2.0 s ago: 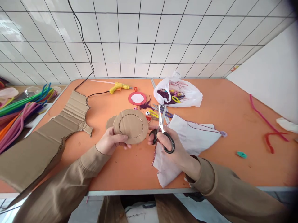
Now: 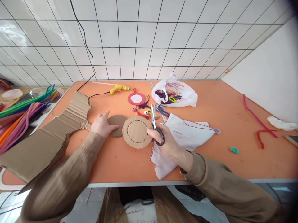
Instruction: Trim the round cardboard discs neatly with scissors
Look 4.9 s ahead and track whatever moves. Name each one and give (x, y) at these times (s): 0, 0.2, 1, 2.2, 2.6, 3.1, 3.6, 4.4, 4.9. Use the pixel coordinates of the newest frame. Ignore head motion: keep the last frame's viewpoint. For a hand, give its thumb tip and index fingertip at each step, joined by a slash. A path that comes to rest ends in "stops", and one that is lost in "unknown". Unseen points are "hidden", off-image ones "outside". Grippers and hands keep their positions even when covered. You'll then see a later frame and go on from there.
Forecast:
cardboard disc with scored inner ring: (137, 132) (137, 131) hidden (134, 130) (133, 129) (133, 130) (133, 130) (133, 129) (136, 122)
plain cardboard disc: (117, 125) (115, 124) (122, 123) hidden hidden hidden hidden (125, 134) (120, 132)
black-handled scissors: (155, 126) (153, 126) hidden (154, 122) (153, 123) (153, 123) (153, 123) (153, 124) (158, 119)
left hand: (118, 125)/(111, 113) (115, 118)/(108, 118) (120, 116)/(116, 122) (129, 126)/(128, 122) (129, 126)/(129, 121) (129, 126)/(129, 122) (128, 126)/(128, 122) (123, 121)/(124, 118) (117, 117)/(116, 111)

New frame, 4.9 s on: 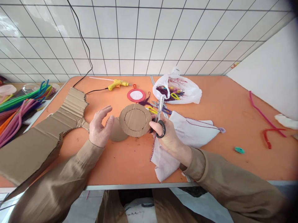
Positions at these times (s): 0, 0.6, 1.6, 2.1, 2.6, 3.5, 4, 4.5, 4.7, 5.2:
cardboard disc with scored inner ring: (136, 120) (133, 123) (135, 121) (134, 131) (134, 129) (127, 127) stops
black-handled scissors: (159, 118) (156, 123) (157, 125) (156, 125) (157, 127) (152, 126) (151, 127) (151, 128) stops
left hand: (114, 115)/(113, 109) (126, 125)/(125, 125) (130, 132)/(126, 128) (125, 136)/(129, 128) (132, 131)/(134, 126) (127, 126)/(126, 122) (127, 126)/(125, 123) (127, 126)/(125, 122) (127, 126)/(125, 122) (127, 127)/(125, 125)
right hand: (149, 123)/(149, 122) (147, 127)/(147, 128) (147, 129)/(149, 131) (147, 130)/(155, 133) (147, 131)/(151, 131) (143, 136)/(147, 120) (144, 134)/(149, 121) (143, 138)/(151, 131) (143, 138)/(152, 133) (144, 138)/(158, 138)

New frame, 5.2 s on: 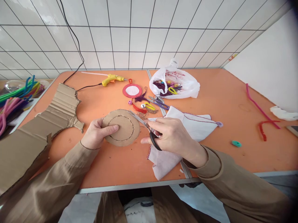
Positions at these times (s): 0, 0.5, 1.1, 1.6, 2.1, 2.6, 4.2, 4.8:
cardboard disc with scored inner ring: (121, 128) (121, 128) (124, 129) (123, 131) (123, 132) (123, 133) (134, 155) (132, 151)
black-handled scissors: (149, 127) (149, 127) (148, 127) (148, 127) (149, 129) (149, 130) (154, 151) (151, 148)
left hand: (122, 125)/(120, 123) (121, 126)/(120, 123) (123, 128)/(122, 123) (123, 130)/(122, 125) (123, 130)/(123, 126) (124, 130)/(122, 127) (129, 154)/(134, 152) (126, 148)/(130, 146)
right hand: (140, 136)/(155, 136) (141, 136)/(159, 137) (138, 136)/(142, 120) (140, 136)/(146, 125) (141, 139)/(148, 133) (141, 140)/(155, 138) (144, 164)/(127, 159) (146, 157)/(137, 156)

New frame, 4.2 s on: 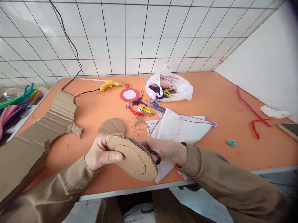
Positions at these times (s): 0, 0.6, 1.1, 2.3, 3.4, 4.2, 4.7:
cardboard disc with scored inner ring: (131, 157) (129, 154) (111, 124) (123, 131) (120, 131) (119, 134) (119, 135)
black-handled scissors: (151, 153) (148, 151) (130, 129) (146, 132) (145, 125) (146, 128) (146, 128)
left hand: (126, 157)/(132, 155) (123, 151)/(127, 148) (106, 124)/(106, 120) (119, 129)/(118, 127) stops
right hand: (141, 166)/(126, 162) (143, 159)/(134, 159) (149, 130)/(141, 125) (144, 130)/(132, 118) (147, 132)/(142, 123) (143, 137)/(143, 127) (141, 139)/(143, 129)

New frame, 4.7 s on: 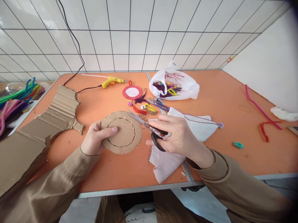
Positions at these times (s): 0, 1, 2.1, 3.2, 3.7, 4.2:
right hand: (144, 138)/(146, 127) (146, 137)/(155, 138) (148, 138)/(143, 123) (149, 136)/(144, 125) (147, 142)/(148, 134) (146, 144)/(157, 142)

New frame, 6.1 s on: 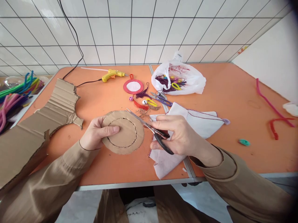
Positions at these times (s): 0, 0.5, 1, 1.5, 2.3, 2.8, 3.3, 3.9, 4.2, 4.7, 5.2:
cardboard disc with scored inner ring: (123, 133) (123, 133) (121, 130) (132, 140) (124, 122) (125, 122) (125, 124) stops
black-handled scissors: (151, 129) (151, 129) (154, 125) (148, 122) (155, 120) (152, 120) (152, 123) (154, 125) (155, 125) (155, 125) (153, 124)
left hand: (122, 127)/(123, 124) (122, 127)/(122, 123) (121, 126)/(120, 122) (133, 138)/(134, 130) (123, 127)/(123, 121) (124, 128)/(124, 120) (124, 129)/(123, 122) (123, 129)/(123, 124) (122, 130)/(124, 121) (122, 130)/(123, 122) (122, 131)/(123, 125)
right hand: (145, 142)/(160, 141) (146, 141)/(163, 142) (149, 141)/(151, 134) (140, 136)/(143, 129) (148, 130)/(146, 120) (153, 128)/(147, 114) (152, 133)/(148, 123) (149, 137)/(155, 135) (149, 138)/(162, 138) (149, 139)/(158, 139) (149, 136)/(151, 130)

